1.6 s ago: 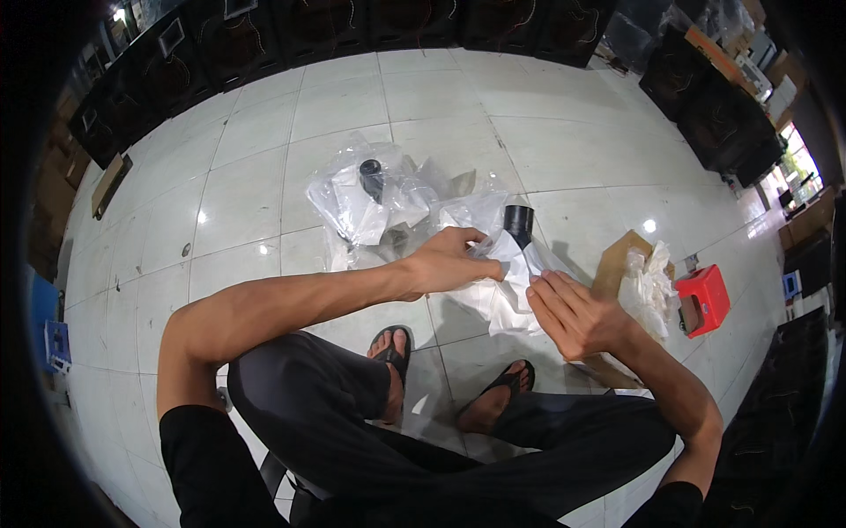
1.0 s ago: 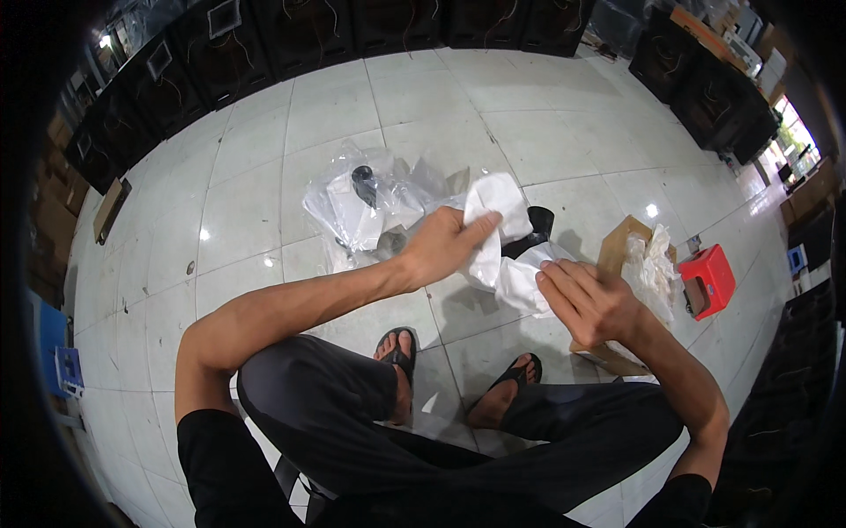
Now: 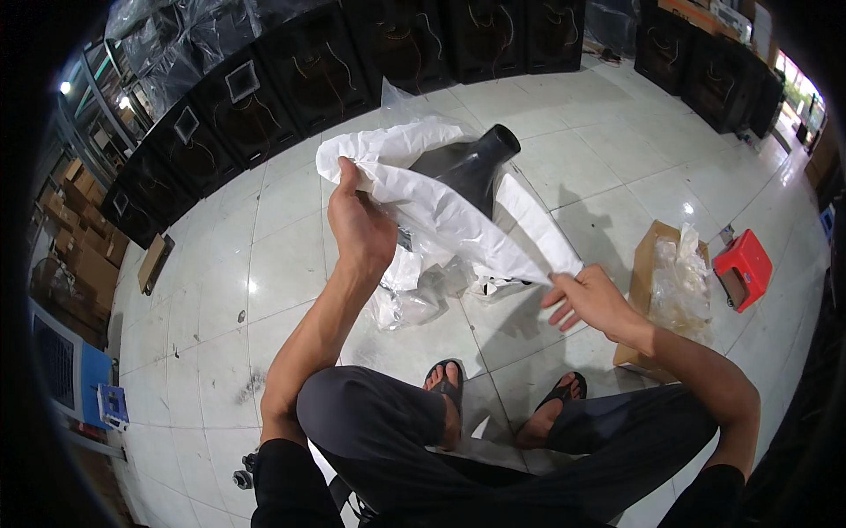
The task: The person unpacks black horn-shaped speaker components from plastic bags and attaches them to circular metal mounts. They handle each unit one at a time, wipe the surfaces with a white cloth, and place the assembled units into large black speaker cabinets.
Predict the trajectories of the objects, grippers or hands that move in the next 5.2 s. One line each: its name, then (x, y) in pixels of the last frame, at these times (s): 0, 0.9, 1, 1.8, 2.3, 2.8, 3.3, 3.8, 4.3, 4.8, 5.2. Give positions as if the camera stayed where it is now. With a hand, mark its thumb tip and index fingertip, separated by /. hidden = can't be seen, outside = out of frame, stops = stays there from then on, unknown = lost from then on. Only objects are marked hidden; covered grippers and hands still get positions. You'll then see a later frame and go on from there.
black speaker horn: (465, 169) (519, 252) (518, 253) (529, 219) (567, 213) (566, 234) (597, 192) (489, 131) (439, 151) (431, 182) (455, 205)
white paper and clear plastic wrapping: (443, 205) (513, 187) (510, 192) (491, 272) (530, 277) (534, 260) (552, 237) (529, 262) (570, 271) (770, 230) (707, 218)
left hand: (343, 157)/(373, 149) (504, 233)/(496, 180) (488, 222)/(498, 182) (481, 199)/(460, 153) (520, 327)/(515, 214) (526, 319)/(529, 217) (525, 278)/(522, 174) (433, 165)/(471, 175) (387, 146)/(409, 138) (386, 169)/(406, 168) (423, 186)/(439, 188)
right hand: (550, 283)/(553, 294) (546, 272)/(575, 250) (547, 267)/(573, 244) (579, 241)/(599, 233) (624, 199)/(634, 210) (614, 202)/(612, 219) (639, 182)/(632, 201) (568, 234)/(609, 151) (606, 225)/(605, 202) (763, 249)/(764, 230) (704, 217)/(706, 208)

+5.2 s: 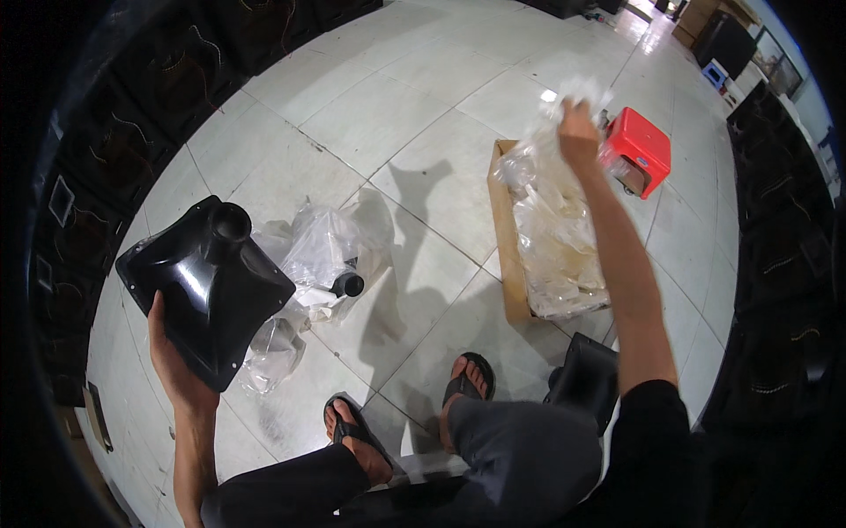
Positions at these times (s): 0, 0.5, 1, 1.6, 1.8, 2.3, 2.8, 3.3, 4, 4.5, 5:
black speaker horn: (205, 288) (240, 255) (242, 296) (277, 300) (431, 294) (432, 331) (416, 336) (427, 339) (346, 467) (328, 495) (335, 502)
white paper and clear plastic wrapping: (571, 116) (550, 210) (543, 198) hidden hidden hidden hidden hidden hidden hidden hidden
left hand: (157, 299)/(183, 277) (188, 261)/(212, 247) (198, 298)/(230, 287) (171, 300)/(212, 301) (223, 354)/(237, 352) (289, 519)/(269, 509) (281, 513)/(263, 507) (233, 496)/(233, 485) (213, 487)/(233, 492) (306, 468)/(336, 471) (311, 473)/(344, 483)
right hand: (566, 116)/(566, 104) (514, 208)/(513, 203) (530, 190)/(527, 182) (390, 278)/(374, 251) (477, 303)/(497, 257) (426, 320)/(445, 299) (408, 322)/(426, 302) (443, 327)/(460, 301) outside/(422, 480) outside outside

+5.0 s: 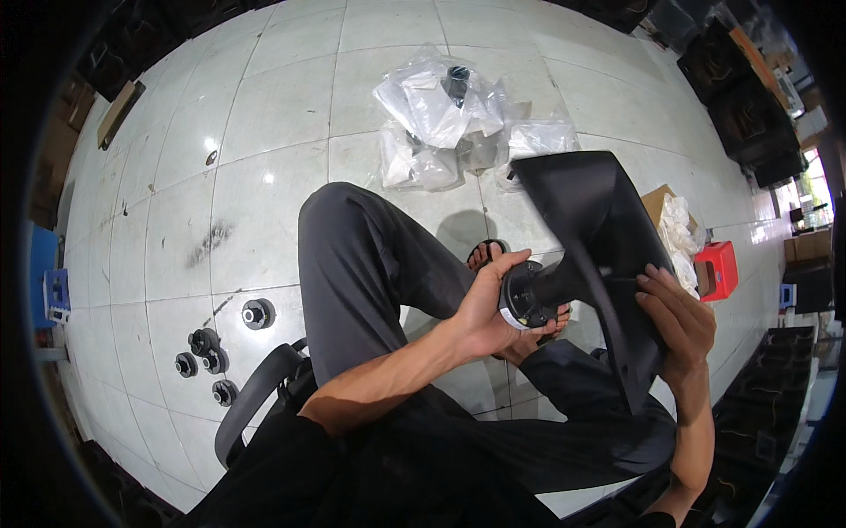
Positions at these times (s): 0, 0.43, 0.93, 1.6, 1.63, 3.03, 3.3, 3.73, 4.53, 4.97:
black speaker horn: (601, 264) (608, 316) (591, 282) (570, 256) (568, 250) (606, 323) (605, 327) (583, 262) (584, 258) (563, 296)
round metal driver mount: (525, 296) (520, 304) (506, 285) (497, 287) (496, 280) (515, 310) (519, 316) (490, 282) (499, 280) hidden
left hand: (522, 249)/(555, 273) (527, 260)/(544, 265) (511, 249)/(531, 259) (502, 251)/(521, 255) (500, 250)/(519, 254) (533, 268)/(548, 284) (538, 277)/(555, 296) (495, 247)/(518, 247) (484, 246)/(503, 250) (478, 255)/(498, 255)
right hand: (643, 314)/(643, 293) (640, 294)/(645, 238) (659, 249)/(656, 304) (642, 318)/(616, 381) (638, 316)/(609, 379) (659, 276)/(649, 271) (654, 258)/(647, 253) (618, 351)/(607, 375) (614, 322)/(597, 341) (622, 262)/(613, 285)

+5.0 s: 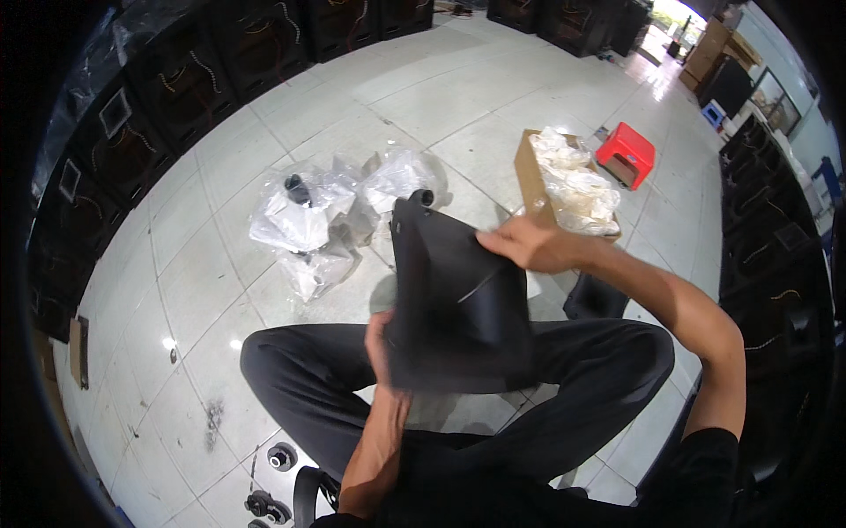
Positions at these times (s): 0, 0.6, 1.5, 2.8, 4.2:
black speaker horn: (456, 301) (429, 298) (475, 266) (422, 280) (432, 314)
left hand: (382, 314)/(399, 303) (369, 311)/(390, 297) (393, 321)/(410, 309) (375, 317)/(402, 301) (359, 326)/(371, 312)
right hand: (479, 241)/(500, 259) (464, 249)/(477, 272) (392, 363)/(393, 350) (428, 405)/(448, 376) (445, 250)/(468, 199)

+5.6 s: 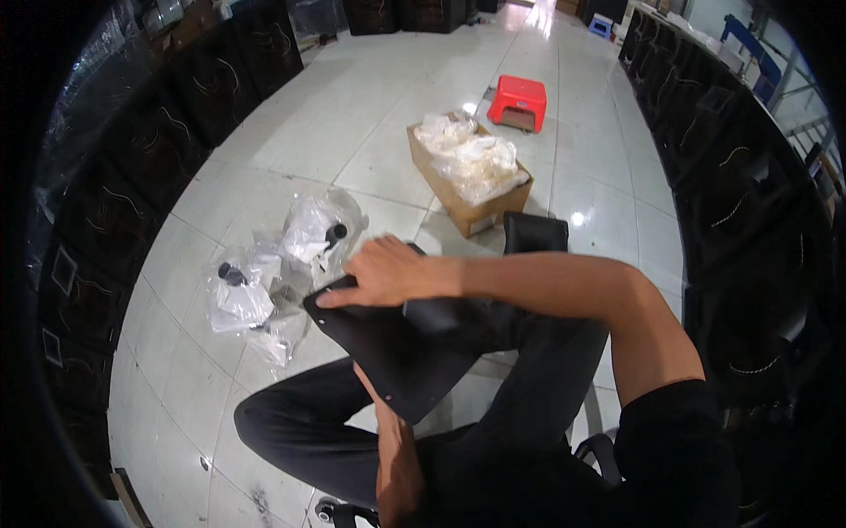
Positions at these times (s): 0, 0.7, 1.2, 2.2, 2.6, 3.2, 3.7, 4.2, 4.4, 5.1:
black speaker horn: (403, 341) (464, 161) (541, 245) (541, 261) (619, 226) (702, 209) (684, 164) (679, 115) (664, 100) (625, 59)
round metal driver mount: hidden (417, 219) (576, 223) (565, 246) (663, 229) (742, 174) (719, 134) (703, 84) (685, 71) (638, 36)
black speaker horn with metal driver: (535, 235) (535, 235) (535, 235) (534, 253) (608, 216) (692, 153) (677, 111) (669, 72) (661, 60) (628, 29)
left hand: (369, 353)/(384, 342) (415, 178)/(402, 185) (476, 245)/(473, 251) (524, 242)/(526, 252) (602, 197)/(599, 211) (691, 169)/(679, 190) (676, 136)/(678, 146) (662, 93)/(668, 101) (647, 81)/(654, 88) (614, 45)/(617, 50)
right hand: (328, 307)/(376, 282) (440, 232)/(423, 189) (553, 238)/(560, 222) (565, 269)/(572, 267) (644, 252)/(638, 257) (731, 213)/(717, 233) (710, 172)/(698, 190) (701, 123)/(693, 132) (685, 107)/(679, 116) (643, 63)/(638, 69)

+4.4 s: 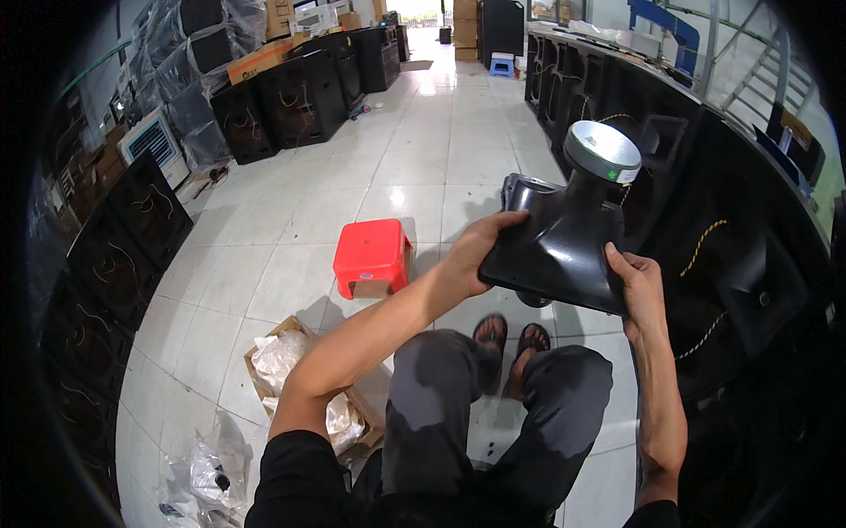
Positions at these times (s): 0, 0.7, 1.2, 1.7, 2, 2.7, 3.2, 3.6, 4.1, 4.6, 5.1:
black speaker horn: (560, 244) (497, 125) (479, 93) (464, 74) (459, 65) (457, 57) (459, 59) (474, 42) (533, 54) (539, 54) (524, 42)
round metal driver mount: (603, 152) (513, 88) (475, 68) (449, 54) (437, 48) (435, 42) (440, 43) (469, 29) (549, 59) (552, 65) hidden
black speaker horn with metal driver: (526, 194) (478, 98) (480, 94) (473, 72) (473, 64) (467, 62) (468, 62) (454, 58) (451, 59) (447, 62) (457, 49)
left hand: (521, 213)/(538, 221) (473, 125)/(482, 131) (453, 99)/(458, 103) (440, 80)/(443, 84) (435, 71)/(439, 72) (438, 62)/(441, 63) (442, 59)/(443, 61) (436, 57)/(436, 62) (441, 63)/(432, 64) (436, 63)/(428, 67) (445, 55)/(437, 59)
right hand: (609, 245)/(597, 263) (530, 135)/(525, 148) (496, 100)/(496, 111) (474, 76)/(475, 87) (466, 67)/(465, 74) (463, 56)/(456, 56) (453, 49)/(450, 49) (469, 37)/(470, 37) (545, 53)/(543, 54) (553, 59)/(550, 63) (495, 71)/(495, 69)

